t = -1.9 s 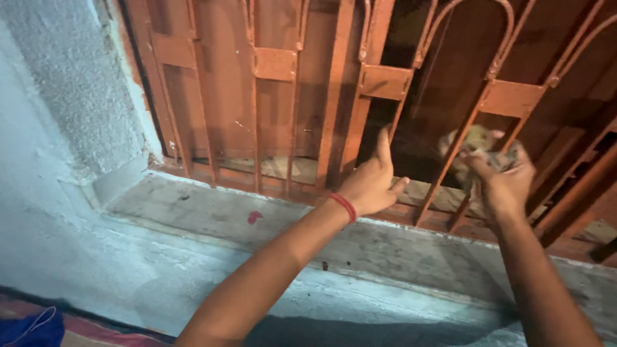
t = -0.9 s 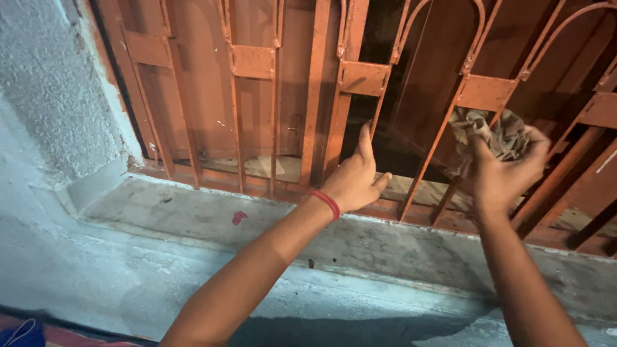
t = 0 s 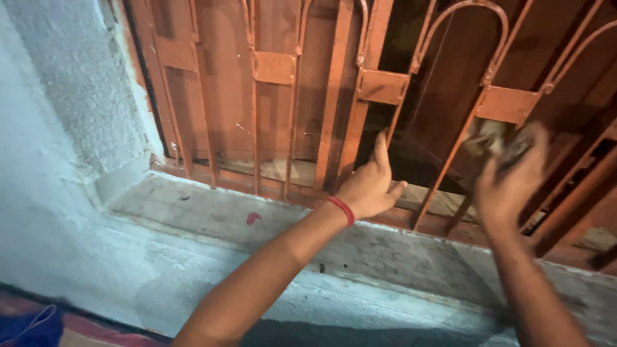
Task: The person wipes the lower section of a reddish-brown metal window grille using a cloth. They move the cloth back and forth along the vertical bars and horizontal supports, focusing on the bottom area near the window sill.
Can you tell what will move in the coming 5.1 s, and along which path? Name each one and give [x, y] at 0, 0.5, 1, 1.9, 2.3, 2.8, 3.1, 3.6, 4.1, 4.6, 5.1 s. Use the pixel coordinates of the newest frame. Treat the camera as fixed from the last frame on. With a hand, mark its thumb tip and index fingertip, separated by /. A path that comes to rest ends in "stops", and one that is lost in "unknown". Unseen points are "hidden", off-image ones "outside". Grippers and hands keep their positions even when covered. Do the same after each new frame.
crumpled beige cleaning cloth: [496, 145] [484, 157] [452, 196] [450, 208] [465, 174] [484, 141] [446, 198] [462, 166] [466, 161] [477, 200] [482, 188]
left hand: [403, 185]/[377, 129] [404, 186]/[376, 134] [405, 187]/[377, 131] [405, 187]/[377, 132] [404, 187]/[377, 134] [403, 187]/[376, 132] [404, 186]/[378, 133] [404, 186]/[379, 132] [402, 185]/[378, 132] [405, 184]/[380, 130] [409, 176]/[390, 120]
right hand: [502, 154]/[539, 126] [485, 174]/[515, 143] [463, 201]/[482, 180] [457, 214]/[473, 189] [474, 180]/[491, 164] [492, 155]/[518, 128] [452, 206]/[471, 186] [476, 174]/[492, 159] [474, 175]/[501, 151] [504, 196]/[510, 189] [548, 175]/[554, 166]

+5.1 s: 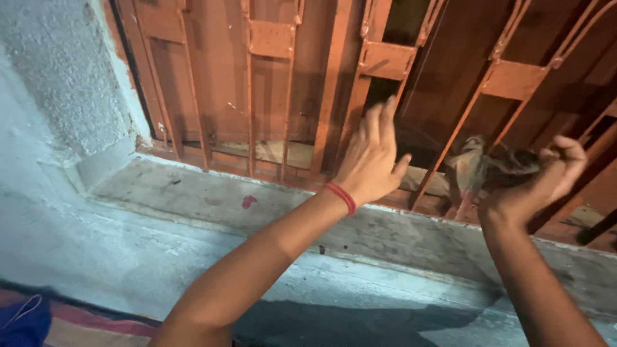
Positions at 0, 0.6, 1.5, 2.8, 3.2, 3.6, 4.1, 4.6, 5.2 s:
crumpled beige cleaning cloth: [479, 169] [461, 178] [514, 137] [579, 135] [532, 188] [534, 163] [498, 174] [493, 173] [481, 180]
left hand: [407, 157]/[388, 97] [457, 214]/[456, 157] [439, 151]/[450, 106] [403, 173]/[379, 112] [402, 171]/[374, 110] [402, 171]/[372, 109] [403, 173]/[376, 112] [401, 170]/[375, 110] [398, 151]/[375, 124]
right hand: [547, 154]/[554, 145] [478, 176]/[475, 174] [542, 120]/[548, 111] [571, 130]/outside [524, 180]/[566, 170] [483, 172]/[482, 159] [449, 183]/[451, 174] [452, 185]/[457, 184] [445, 197]/[454, 190]

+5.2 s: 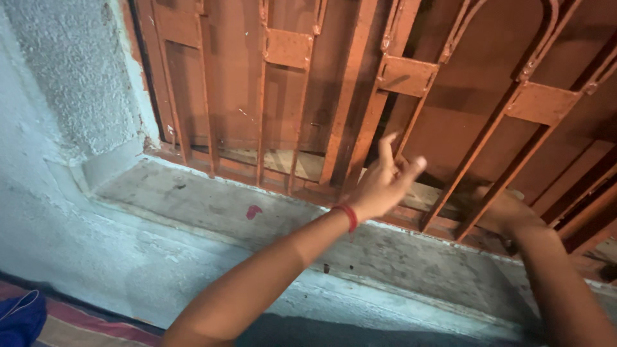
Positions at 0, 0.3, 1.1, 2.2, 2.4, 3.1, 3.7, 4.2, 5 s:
crumpled beige cleaning cloth: [503, 204] [498, 222] [501, 226] [517, 209] [516, 206] [584, 147] [598, 132] outside outside
reddish-brown wooden window shutter: [477, 87] [473, 89] [469, 93] [472, 98] [472, 98] [463, 100] [470, 100] [470, 92] [470, 92]
left hand: [417, 168]/[394, 138] [395, 150]/[400, 150] [420, 179]/[410, 134] [371, 141]/[371, 144] [357, 125]/[341, 97] [332, 109]/[354, 114] [348, 119]/[348, 120] [358, 129]/[346, 124] [363, 134]/[362, 127]
right hand: [463, 219]/[473, 212] [468, 223]/[457, 197] [472, 216]/[467, 209] [527, 179]/[523, 167] [526, 175]/[520, 162] [603, 135]/outside [562, 160]/[575, 126] [611, 127]/outside outside

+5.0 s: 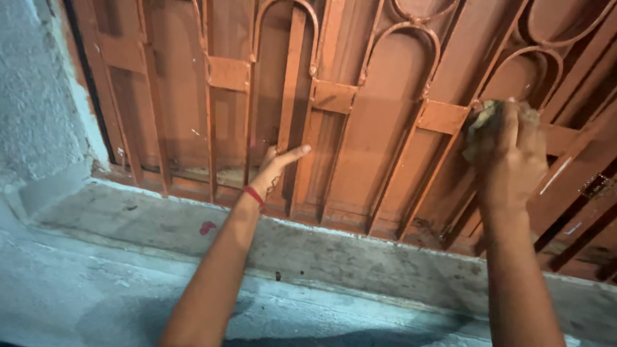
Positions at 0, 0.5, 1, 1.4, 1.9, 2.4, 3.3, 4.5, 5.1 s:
crumpled beige cleaning cloth: [490, 125] [488, 178] [495, 164] [461, 164] [464, 145] [473, 132] [460, 159] [449, 178] [454, 178]
right hand: [496, 129]/[509, 104] [509, 162]/[533, 165] [531, 136]/[539, 126] [458, 167]/[463, 137] [487, 131]/[481, 111] [482, 133]/[492, 107] [469, 160]/[473, 135] [468, 161]/[462, 135] [465, 165]/[470, 149]

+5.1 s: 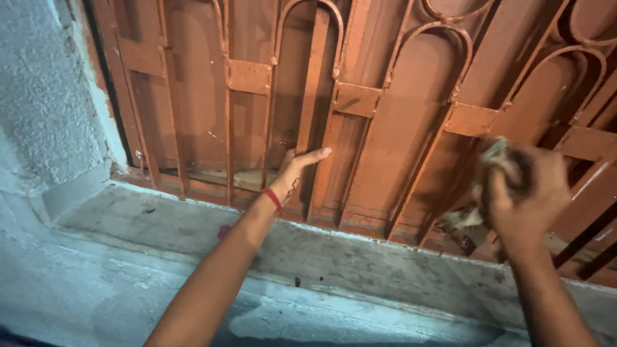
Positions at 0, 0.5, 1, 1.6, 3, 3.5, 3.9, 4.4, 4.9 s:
crumpled beige cleaning cloth: [487, 183] [420, 201] [431, 207] [418, 217] [415, 235] [429, 183] [406, 234] [440, 159] [366, 214]
right hand: [500, 169]/[506, 153] [424, 187]/[428, 163] [438, 188]/[432, 165] [420, 219]/[414, 206] [418, 232]/[409, 206] [439, 166]/[441, 143] [404, 230]/[403, 220] [451, 150]/[456, 130] [376, 215]/[372, 195]

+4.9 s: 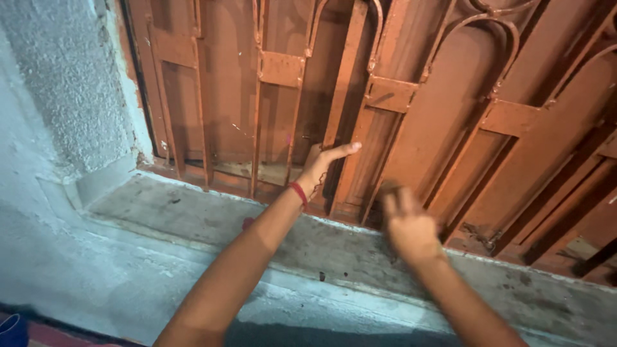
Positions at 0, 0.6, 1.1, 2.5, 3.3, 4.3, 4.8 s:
crumpled beige cleaning cloth: [389, 210] [432, 123] [389, 205] [392, 187] [434, 88] [409, 128] [425, 94]
reddish-brown wooden window shutter: [448, 108] [462, 80] [452, 104] [442, 107] [437, 108] [442, 95] [454, 83]
right hand: [399, 211]/[396, 190] [450, 96]/[445, 67] [394, 210]/[384, 187] [398, 225]/[393, 184] [426, 145]/[438, 71] [397, 157]/[414, 125] [422, 119]/[415, 84]

